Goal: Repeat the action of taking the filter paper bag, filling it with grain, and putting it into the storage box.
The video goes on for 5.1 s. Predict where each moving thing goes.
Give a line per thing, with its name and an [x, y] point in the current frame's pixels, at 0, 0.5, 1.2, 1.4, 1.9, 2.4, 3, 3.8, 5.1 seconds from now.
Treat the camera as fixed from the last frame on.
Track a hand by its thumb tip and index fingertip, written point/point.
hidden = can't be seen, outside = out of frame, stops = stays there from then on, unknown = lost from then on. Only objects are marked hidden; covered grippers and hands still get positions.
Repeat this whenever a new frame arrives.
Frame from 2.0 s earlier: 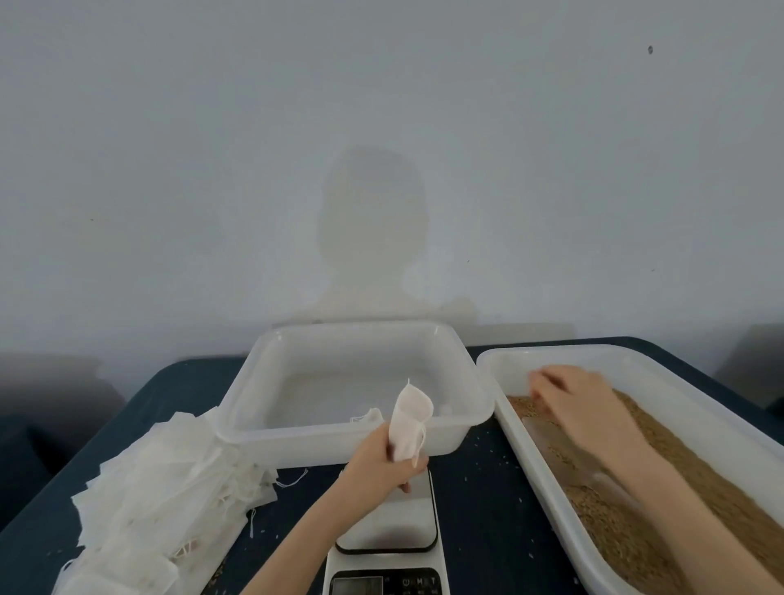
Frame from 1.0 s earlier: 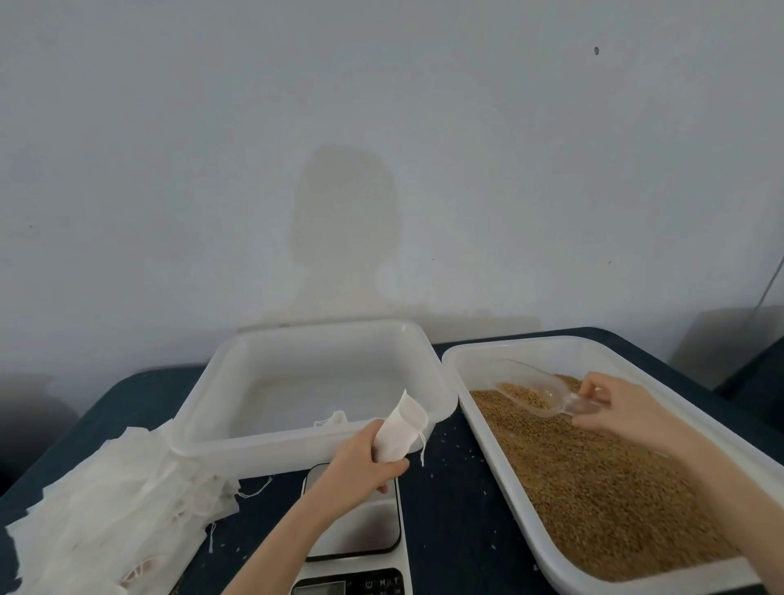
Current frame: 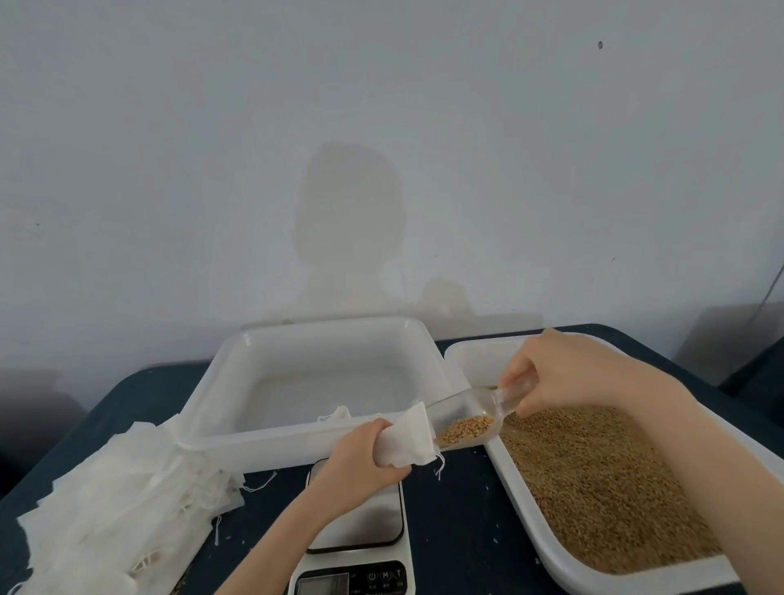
clear plastic scoop: [486, 410] [479, 395] [484, 390] [488, 397] [511, 406] [563, 447] [547, 452] stops
white filter paper bag: [404, 439] [405, 439] [407, 433] [399, 428] [397, 428] [379, 454] [351, 478] [337, 484] [330, 393]
left hand: [410, 460]/[401, 435] [417, 460]/[410, 439] [415, 455]/[412, 436] [409, 448]/[409, 426] [404, 443]/[408, 427] [386, 448]/[389, 442] [356, 493]/[324, 434] [295, 484]/[296, 451] [311, 366]/[308, 362]
right hand: [510, 416]/[494, 392] [504, 386]/[479, 362] [513, 388]/[490, 362] [518, 407]/[497, 384] [533, 428]/[519, 409] [575, 446]/[594, 454] [479, 389]/[484, 384] [355, 474]/[351, 465] [322, 358]/[313, 361]

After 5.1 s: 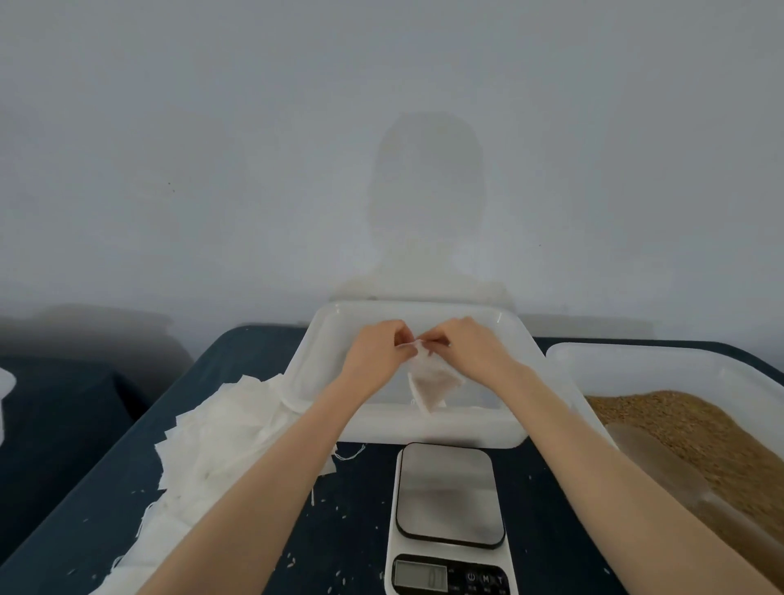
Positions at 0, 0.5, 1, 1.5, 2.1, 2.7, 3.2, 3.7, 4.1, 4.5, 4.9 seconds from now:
white filter paper bag: [430, 378] [393, 387] hidden hidden hidden hidden hidden hidden hidden hidden hidden
white filter paper bag: hidden hidden hidden hidden [229, 411] [350, 436] [441, 428] [459, 436] [457, 454] [450, 454] [463, 465]
left hand: [414, 348]/[411, 342] [383, 375]/[382, 371] [360, 385]/[362, 393] [253, 439]/[257, 427] [230, 417]/[248, 416] [329, 402]/[343, 413] [450, 442]/[427, 451] [485, 461]/[442, 461] [485, 486]/[459, 403] [468, 472]/[461, 424] [486, 490]/[474, 429]
right hand: [425, 340]/[413, 342] [403, 365]/[390, 368] [403, 380]/[382, 387] [321, 457]/[304, 465] [315, 455]/[299, 463] [375, 435]/[364, 453] [465, 421]/[459, 452] [471, 432]/[472, 427] [483, 444]/[465, 451] [467, 457]/[459, 474] [482, 477]/[487, 489]

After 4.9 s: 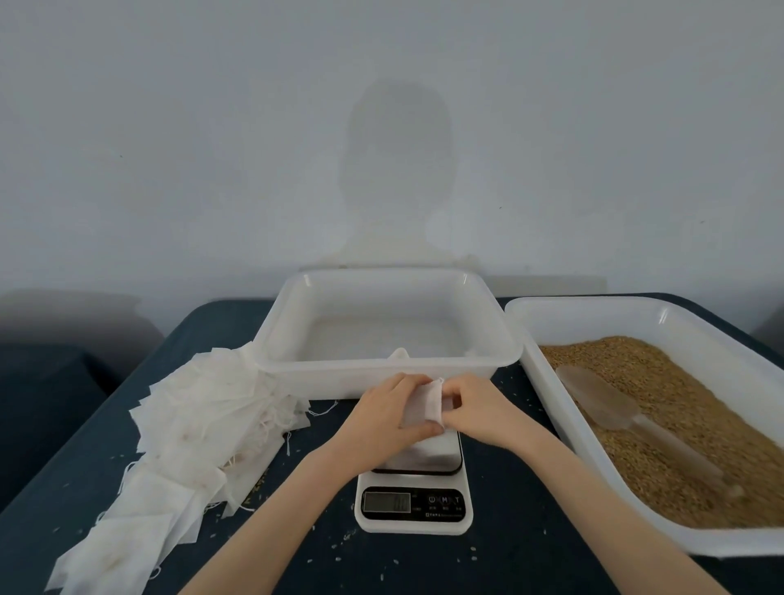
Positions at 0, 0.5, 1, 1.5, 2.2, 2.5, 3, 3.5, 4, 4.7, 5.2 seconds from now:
clear plastic scoop: [626, 415] [626, 415] [626, 415] [634, 411] [669, 434] [671, 411] [642, 391] [608, 382] [588, 383] [557, 350] [524, 329]
white filter paper bag: [424, 406] [431, 410] [464, 383] [528, 391] [522, 392] [518, 393] [522, 390] [512, 398] [504, 395] [479, 381] [470, 390]
left hand: [444, 426]/[434, 376] [449, 425]/[435, 392] [472, 397]/[461, 383] [529, 402]/[524, 391] [526, 406]/[529, 392] [522, 408]/[522, 394] [528, 408]/[527, 387] [525, 423]/[514, 389] [524, 423]/[502, 395] [504, 400]/[474, 375] [500, 400]/[468, 391]
right hand: [441, 415]/[444, 423] [441, 414]/[463, 429] [578, 352]/[573, 357] [645, 429]/[652, 426] [705, 450]/[667, 435] [693, 428]/[662, 418] [653, 404]/[630, 391] [620, 394]/[595, 379] [598, 397]/[576, 383] [570, 342]/[544, 334] [551, 291]/[513, 301]

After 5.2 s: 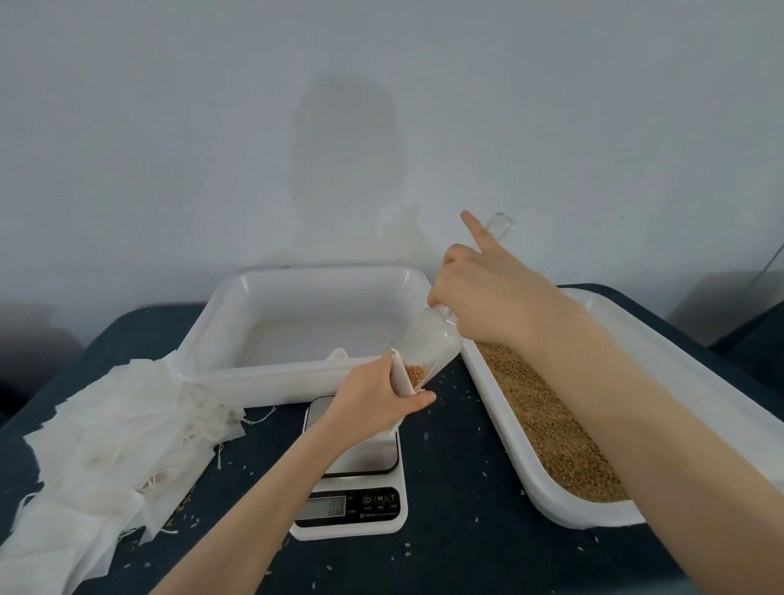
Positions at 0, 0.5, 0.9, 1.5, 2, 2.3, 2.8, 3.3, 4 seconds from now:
clear plastic scoop: [443, 325] [433, 322] [425, 318] [548, 354] [556, 409] [544, 409] stops
white filter paper bag: [401, 388] [402, 386] [388, 382] [374, 402] [343, 423] [338, 425] [338, 425] [323, 430] [315, 317]
left hand: [432, 395]/[402, 388] [435, 383]/[406, 378] [418, 377]/[390, 375] [383, 382]/[391, 387] [332, 432]/[338, 395] [301, 428]/[308, 395] [252, 411]/[262, 403] [307, 416]/[317, 407] [295, 302]/[301, 301]
right hand: [472, 286]/[440, 297] [453, 270]/[423, 284] [451, 269]/[413, 282] [553, 357]/[542, 329] [558, 408]/[546, 385] [532, 346]/[523, 329] [367, 398]/[360, 397] [310, 444]/[305, 410] [312, 301]/[310, 289]

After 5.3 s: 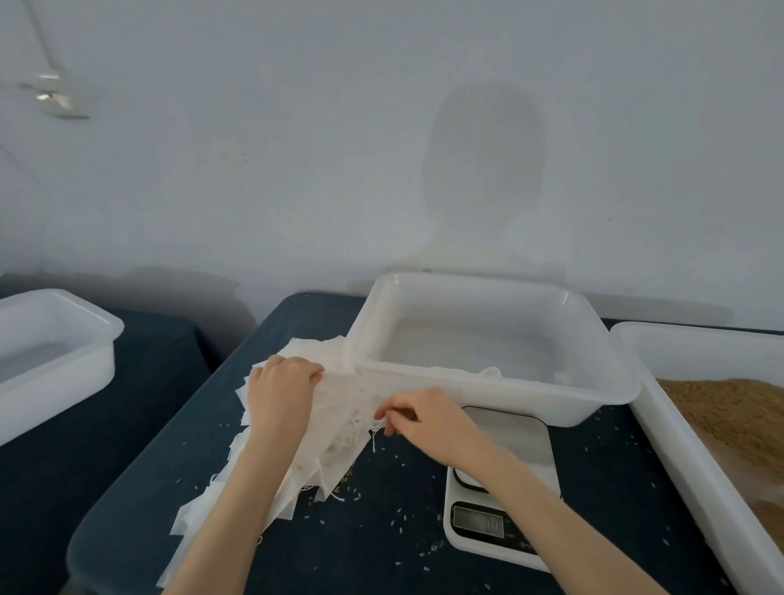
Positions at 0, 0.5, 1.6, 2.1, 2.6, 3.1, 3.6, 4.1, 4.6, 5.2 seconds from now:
clear plastic scoop: [753, 483] [753, 483] [753, 483] [753, 483] [753, 483] [753, 483] [753, 483] [753, 483] [767, 488] outside
white filter paper bag: [316, 372] [423, 395] [494, 429] [511, 452] [510, 450] [514, 419] [522, 431] [545, 425] [632, 426] [640, 442]
left hand: [312, 363]/[324, 362] [397, 405]/[409, 405] [502, 401]/[491, 391] [525, 403]/[518, 385] [504, 399]/[505, 359] [546, 444]/[545, 384] [539, 456]/[538, 406] [558, 447]/[547, 420] [652, 449]/[634, 415] [659, 467]/[648, 436]
right hand: [388, 411]/[372, 423] [445, 377]/[428, 394] [496, 434]/[510, 417] [508, 427]/[513, 405] [530, 435]/[512, 435] [509, 436]/[508, 447] [523, 428]/[538, 461] [598, 414]/[578, 416] [775, 495]/[767, 470] outside

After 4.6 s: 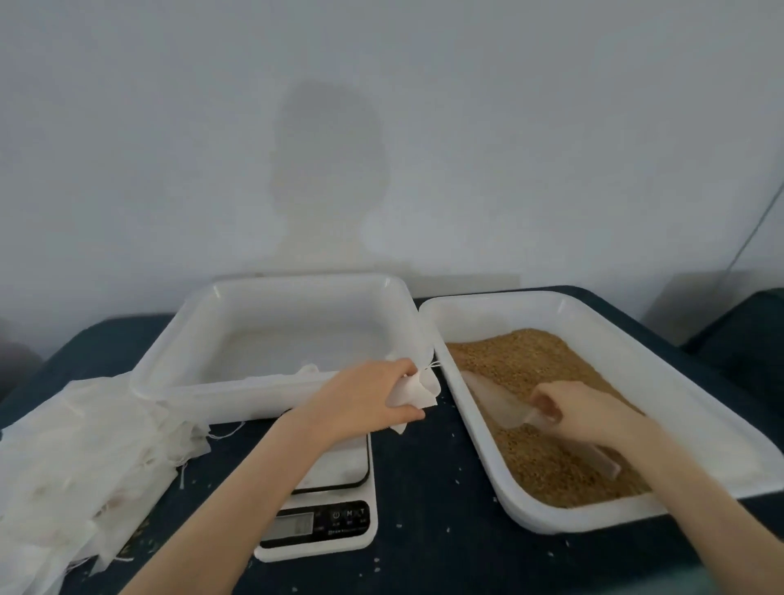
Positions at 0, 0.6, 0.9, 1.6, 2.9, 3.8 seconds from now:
clear plastic scoop: [523, 413] [566, 396] [547, 410] [528, 369] [390, 388] [365, 348]
white filter paper bag: [413, 393] [423, 404] [418, 403] [383, 398] [318, 415] [323, 397]
left hand: [426, 409]/[416, 382] [437, 422]/[429, 397] [431, 421]/[421, 396] [400, 414]/[390, 397] [339, 439]/[332, 380] [354, 414]/[328, 398]
right hand: [527, 418]/[524, 399] [591, 391]/[581, 393] [567, 426]/[556, 409] [556, 391]/[542, 374] [425, 398]/[404, 385] [397, 323]/[364, 323]

